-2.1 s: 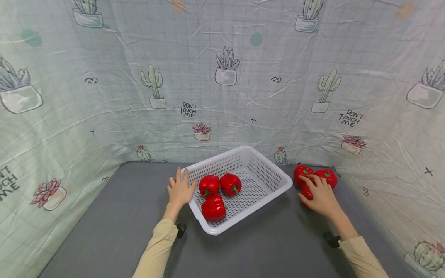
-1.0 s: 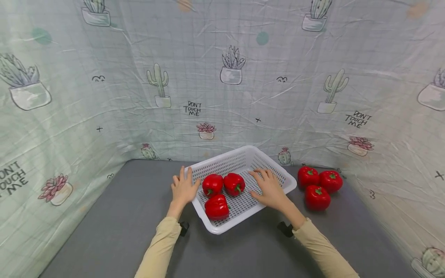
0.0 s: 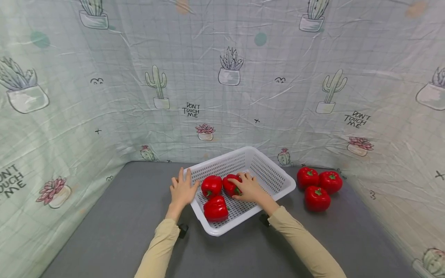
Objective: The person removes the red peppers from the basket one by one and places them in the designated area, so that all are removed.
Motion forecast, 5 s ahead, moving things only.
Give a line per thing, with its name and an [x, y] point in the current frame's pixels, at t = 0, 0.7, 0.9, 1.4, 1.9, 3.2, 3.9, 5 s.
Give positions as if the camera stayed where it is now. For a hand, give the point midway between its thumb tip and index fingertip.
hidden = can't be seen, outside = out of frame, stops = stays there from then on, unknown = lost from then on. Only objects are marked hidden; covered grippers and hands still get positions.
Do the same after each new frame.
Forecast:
red bell pepper: [232, 185] [234, 189] [234, 190] [234, 186] [245, 185] [288, 194] [307, 202] [346, 202]
right hand: [230, 189] [233, 193] [233, 193] [232, 191] [241, 186] [282, 195] [300, 203] [337, 204]

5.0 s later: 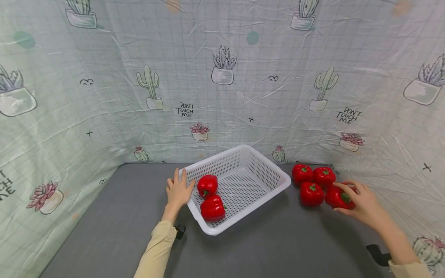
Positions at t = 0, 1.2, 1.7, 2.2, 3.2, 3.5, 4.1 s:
right hand: [331, 199] [333, 198] [332, 200] [329, 199] [332, 199] [332, 198] [312, 191]

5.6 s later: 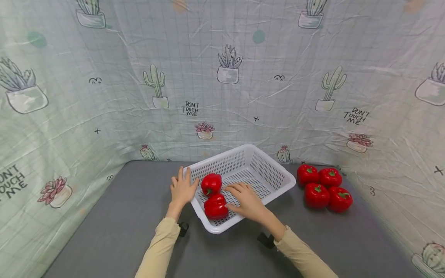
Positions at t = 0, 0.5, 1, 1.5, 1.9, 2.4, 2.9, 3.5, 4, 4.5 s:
red bell pepper: [216, 206] [215, 207] [215, 209] [216, 207] [215, 202] [217, 195] [231, 197] [254, 194] [276, 201] [296, 210]
right hand: [223, 199] [213, 206] [213, 210] [215, 210] [213, 205] [215, 195] [227, 198] [250, 196] [272, 201] [292, 210]

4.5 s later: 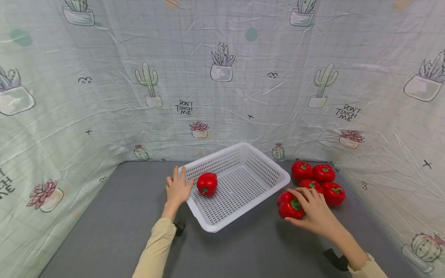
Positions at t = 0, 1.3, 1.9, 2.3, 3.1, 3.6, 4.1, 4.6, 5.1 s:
red bell pepper: [291, 206] [314, 211] stops
right hand: [287, 206] [310, 211] [312, 210] [311, 211] [290, 195] [275, 190] [245, 178] [223, 168] [211, 178]

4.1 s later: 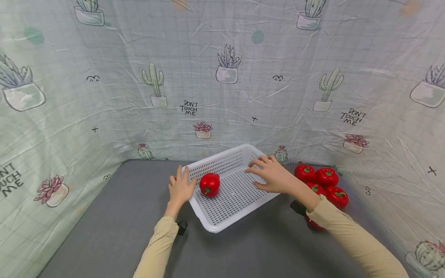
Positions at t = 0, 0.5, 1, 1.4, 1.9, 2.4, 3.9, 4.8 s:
red bell pepper: [209, 185] [209, 185] [209, 185] [209, 185] [212, 187] [214, 184] [233, 185] [261, 196]
right hand: [248, 179] [227, 169] [214, 179] [210, 183] [210, 186] [211, 184] [232, 185] [260, 198]

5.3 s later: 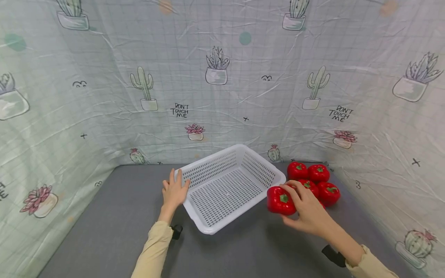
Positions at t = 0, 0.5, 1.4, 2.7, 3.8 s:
red bell pepper: [282, 201] [313, 208] [344, 212] [339, 214] [337, 210]
right hand: [280, 203] [313, 207] [343, 211] [339, 218] [336, 212]

